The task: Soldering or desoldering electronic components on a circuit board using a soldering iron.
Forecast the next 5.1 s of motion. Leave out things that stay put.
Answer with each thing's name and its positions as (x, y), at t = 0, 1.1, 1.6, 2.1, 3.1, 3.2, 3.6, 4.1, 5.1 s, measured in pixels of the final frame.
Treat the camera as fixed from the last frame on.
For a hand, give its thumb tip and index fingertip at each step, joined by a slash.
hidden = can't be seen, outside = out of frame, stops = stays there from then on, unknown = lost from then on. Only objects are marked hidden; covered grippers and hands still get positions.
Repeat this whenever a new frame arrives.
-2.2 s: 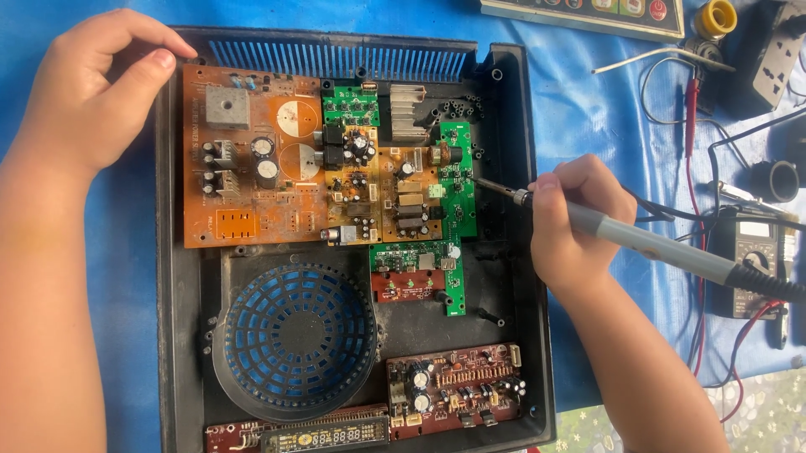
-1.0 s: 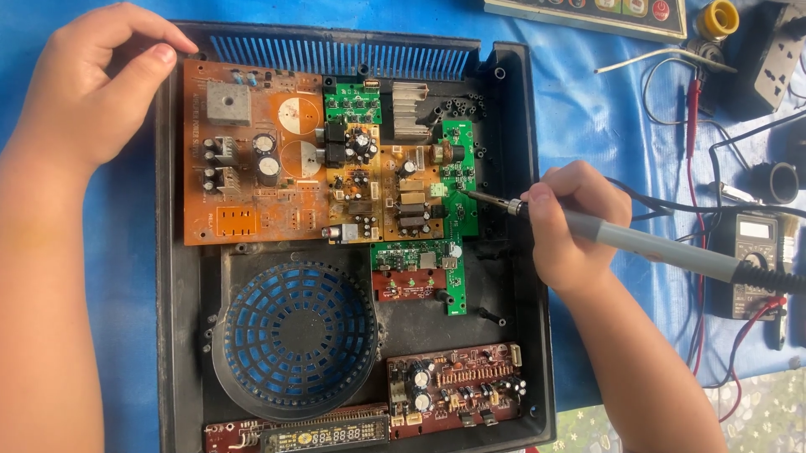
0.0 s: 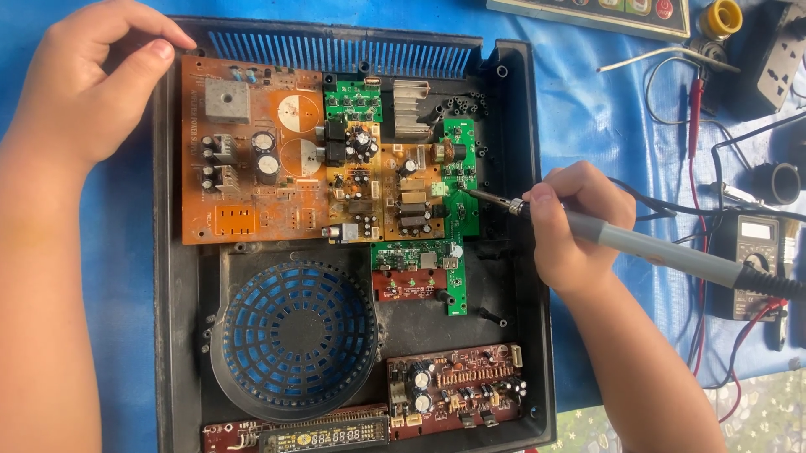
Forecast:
grey soldering iron: (618, 238) (635, 206) (628, 151) (633, 150) (633, 195) (637, 198) (642, 206) (623, 197) (622, 198)
right hand: (544, 190)/(544, 210) (554, 157)/(542, 180) (554, 135)/(536, 162) (558, 132)/(539, 161) (563, 157)/(539, 183) (566, 158)/(541, 185) (584, 157)/(555, 183) (560, 153)/(537, 171) (555, 152)/(531, 175)

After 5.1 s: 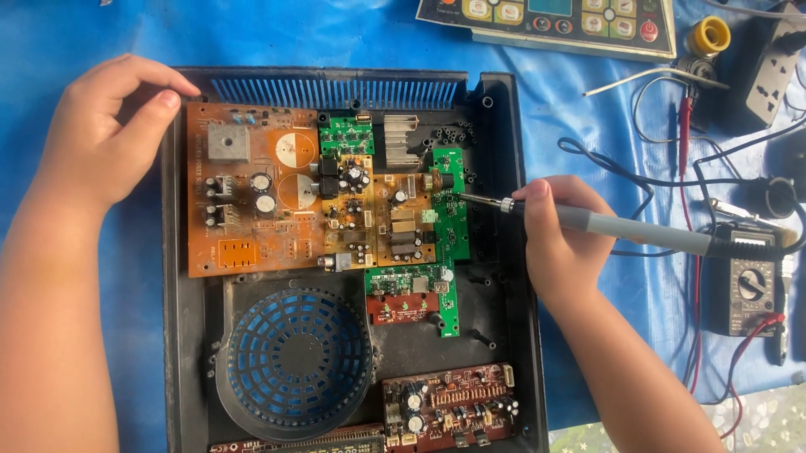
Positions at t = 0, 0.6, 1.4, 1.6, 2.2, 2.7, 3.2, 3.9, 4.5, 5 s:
grey soldering iron: (602, 225) (596, 225) (620, 230) (616, 232) (609, 235) (612, 235) (619, 229) (615, 224) stops
right hand: (536, 182)/(517, 201) (532, 181)/(516, 198) (559, 197)/(542, 219) (550, 205)/(536, 226) (540, 208)/(527, 227) (543, 207)/(531, 228) (556, 200)/(539, 222) (550, 199)/(534, 221) stops

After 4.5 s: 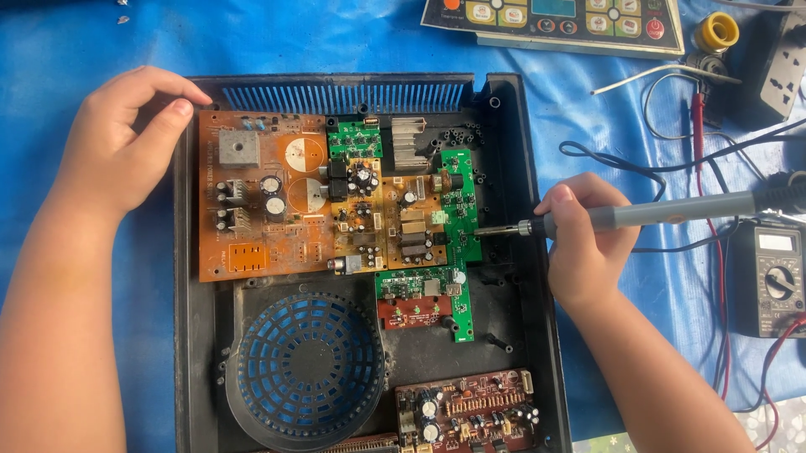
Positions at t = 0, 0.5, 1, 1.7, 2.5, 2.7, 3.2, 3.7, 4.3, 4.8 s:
grey soldering iron: (628, 215) (628, 214) (634, 216) (617, 231) (618, 225) stops
right hand: (561, 191)/(545, 217) (561, 192)/(544, 217) (564, 193)/(547, 217) (543, 214)/(534, 233) (545, 208)/(536, 229) stops

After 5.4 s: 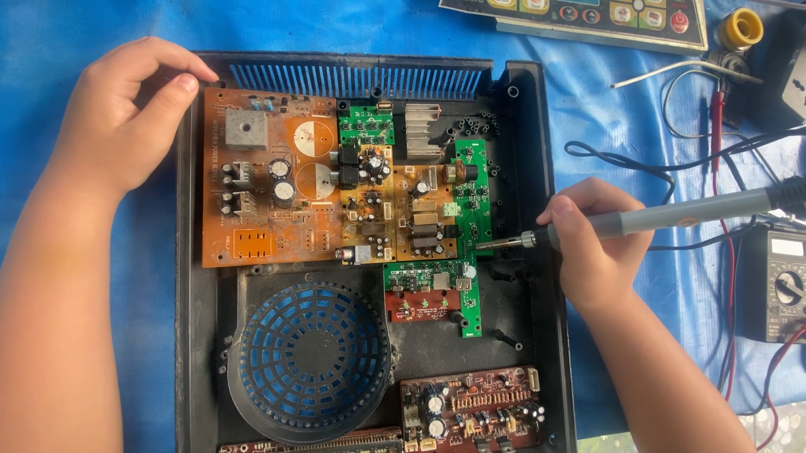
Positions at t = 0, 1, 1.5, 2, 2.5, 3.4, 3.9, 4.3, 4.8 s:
grey soldering iron: (635, 221) (645, 222) (656, 230) (643, 233) (647, 233) (649, 234) (647, 236) (650, 232) (640, 226)
right hand: (562, 199)/(548, 223) (568, 200)/(554, 222) (581, 218)/(571, 236) (570, 217)/(560, 238) (571, 214)/(563, 237) (574, 219)/(567, 239) (571, 220)/(566, 238) (575, 210)/(569, 234) (567, 209)/(561, 230)

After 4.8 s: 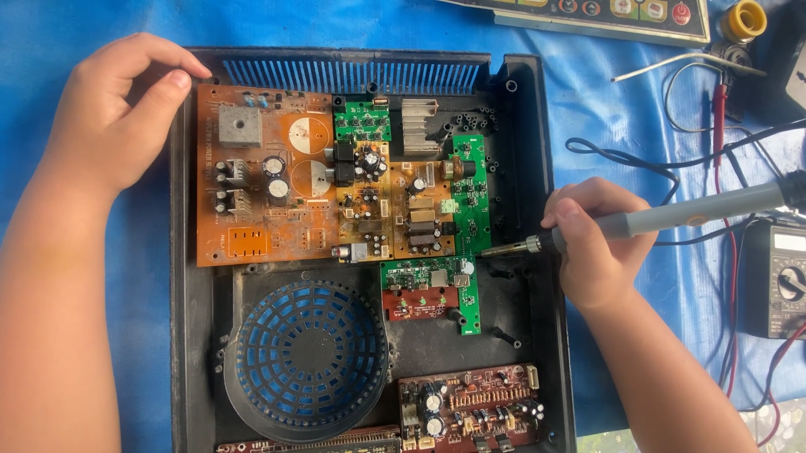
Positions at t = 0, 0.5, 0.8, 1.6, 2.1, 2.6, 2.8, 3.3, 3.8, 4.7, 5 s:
grey soldering iron: (640, 221) (641, 220) (662, 237) (628, 237) (636, 244) (616, 250) (614, 250) (614, 259) (601, 264) stops
right hand: (565, 205)/(559, 226) (565, 203)/(553, 224) (591, 214)/(578, 233) (544, 221)/(537, 239) (549, 226)/(541, 240) (523, 240)/(528, 248) (521, 239)/(527, 249) (521, 254)/(525, 255) (502, 274)/(508, 256) stops

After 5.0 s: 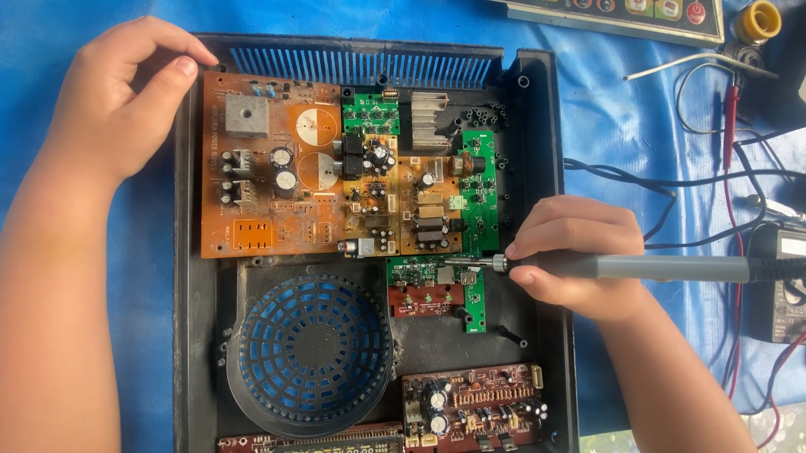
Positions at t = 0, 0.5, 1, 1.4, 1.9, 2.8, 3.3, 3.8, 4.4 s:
right hand: (514, 270)/(518, 258) (513, 271)/(518, 258) (511, 270)/(518, 258) (511, 269)/(517, 258) (511, 269)/(518, 257) (510, 270)/(516, 258) (518, 279)/(521, 264) (501, 288)/(504, 273) (501, 283)/(504, 272)

